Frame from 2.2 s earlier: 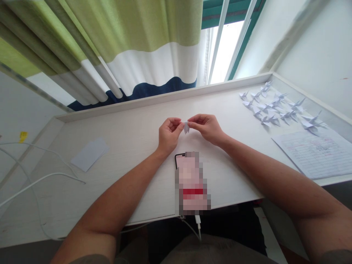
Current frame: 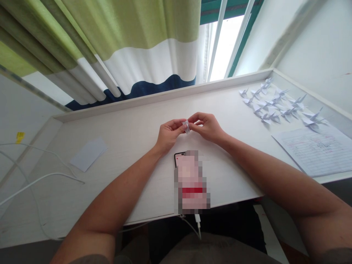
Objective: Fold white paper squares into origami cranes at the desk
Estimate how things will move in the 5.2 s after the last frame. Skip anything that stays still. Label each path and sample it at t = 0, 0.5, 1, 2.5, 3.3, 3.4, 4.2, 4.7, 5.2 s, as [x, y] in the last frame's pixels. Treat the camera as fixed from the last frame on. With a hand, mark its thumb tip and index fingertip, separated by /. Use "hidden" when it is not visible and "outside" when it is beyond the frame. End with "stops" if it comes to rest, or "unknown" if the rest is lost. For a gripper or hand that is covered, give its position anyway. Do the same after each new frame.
left hand: [190, 126]/[186, 121] [188, 123]/[184, 120] [185, 125]/[186, 122] [190, 125]/[186, 123] [186, 121]/[180, 124] [186, 122]/[180, 123] [187, 123]/[179, 122] [187, 122]/[185, 121] [188, 122]/[183, 120]

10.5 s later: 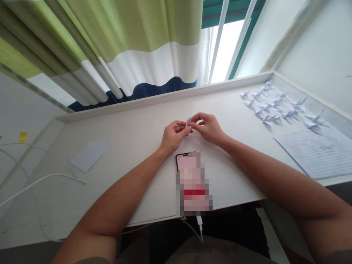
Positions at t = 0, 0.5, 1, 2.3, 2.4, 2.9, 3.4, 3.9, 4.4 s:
left hand: [193, 127]/[187, 126] [193, 126]/[191, 125] [191, 124]/[187, 125] [188, 122]/[185, 122] [187, 122]/[185, 122] [187, 122]/[185, 122] [186, 122]/[184, 122] [188, 122]/[185, 124] [194, 126]/[194, 127]
right hand: [186, 123]/[190, 124] [186, 126]/[186, 126] [185, 127]/[184, 131] [183, 124]/[190, 123] [184, 123]/[191, 123] [184, 125]/[187, 128] [184, 126]/[185, 129] [186, 126]/[189, 122] [187, 125]/[190, 126]

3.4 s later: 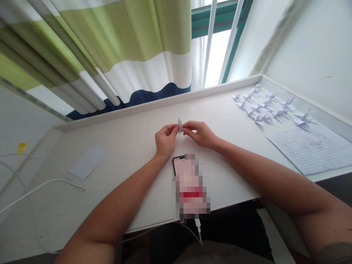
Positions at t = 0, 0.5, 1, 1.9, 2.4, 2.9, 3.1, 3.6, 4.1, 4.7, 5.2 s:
white origami paper crane: [180, 126] [181, 126] [184, 131] [187, 135] [183, 131] stops
left hand: [181, 125]/[179, 126] [182, 126]/[181, 127] [189, 129]/[189, 131] [190, 130]/[188, 133] [186, 127]/[183, 131] [187, 129]/[186, 131] [189, 131]/[187, 133] [189, 131]/[187, 136] [185, 129]/[183, 140] [189, 133]/[188, 136] [185, 128]/[185, 129]
right hand: [179, 130]/[181, 132] [181, 130]/[184, 126] [182, 129]/[185, 130] [184, 126]/[190, 132] [184, 125]/[186, 129] [184, 129]/[184, 130] [183, 129]/[184, 130] [183, 125]/[186, 131] [184, 129]/[186, 130] [185, 131]/[191, 129] [184, 130]/[187, 131]

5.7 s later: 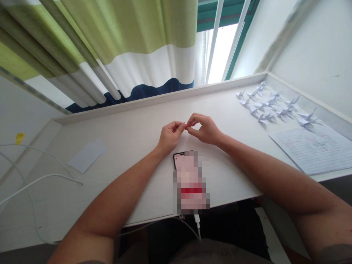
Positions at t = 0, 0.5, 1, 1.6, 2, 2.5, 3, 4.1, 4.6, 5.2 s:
white origami paper crane: [185, 127] [184, 124] [185, 125] [185, 124] [189, 118] [186, 120] [184, 122] [187, 124] [246, 120] [256, 119]
left hand: [188, 124]/[186, 127] [187, 122]/[184, 123] [186, 122]/[185, 122] [182, 120]/[181, 122] [188, 124]/[182, 123] [187, 123]/[180, 124] [184, 122]/[177, 120] [183, 121]/[183, 128] [245, 119]/[229, 126] [252, 115]/[241, 117]
right hand: [186, 129]/[189, 129] [182, 124]/[187, 126] [184, 124]/[187, 127] [188, 119]/[191, 123] [194, 113]/[196, 117] [190, 116]/[193, 120] [189, 118]/[190, 121] [190, 124]/[194, 130] [243, 128]/[247, 135] [254, 134]/[262, 140]

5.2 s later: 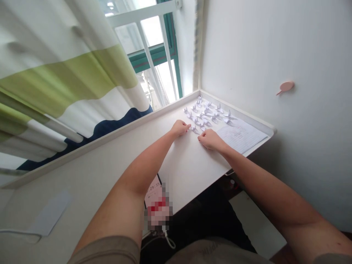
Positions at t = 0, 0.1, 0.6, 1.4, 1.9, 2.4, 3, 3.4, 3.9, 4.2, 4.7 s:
left hand: [195, 125]/[187, 129] [189, 124]/[183, 130] [144, 184]/[142, 169] [144, 179]/[145, 163] [144, 176]/[145, 164] [135, 167]/[137, 165] [142, 173]/[140, 160] [136, 173]/[136, 160] [125, 180]/[128, 168] [127, 184]/[129, 176] [129, 182]/[130, 178]
right hand: [198, 140]/[202, 144] [191, 145]/[193, 149] [149, 151]/[153, 154] [147, 152]/[154, 154] [146, 153]/[154, 154] [147, 179]/[149, 176] [148, 180]/[145, 173] [163, 217]/[146, 172] [157, 187]/[154, 154] [156, 171]/[157, 152] [160, 161]/[159, 153]

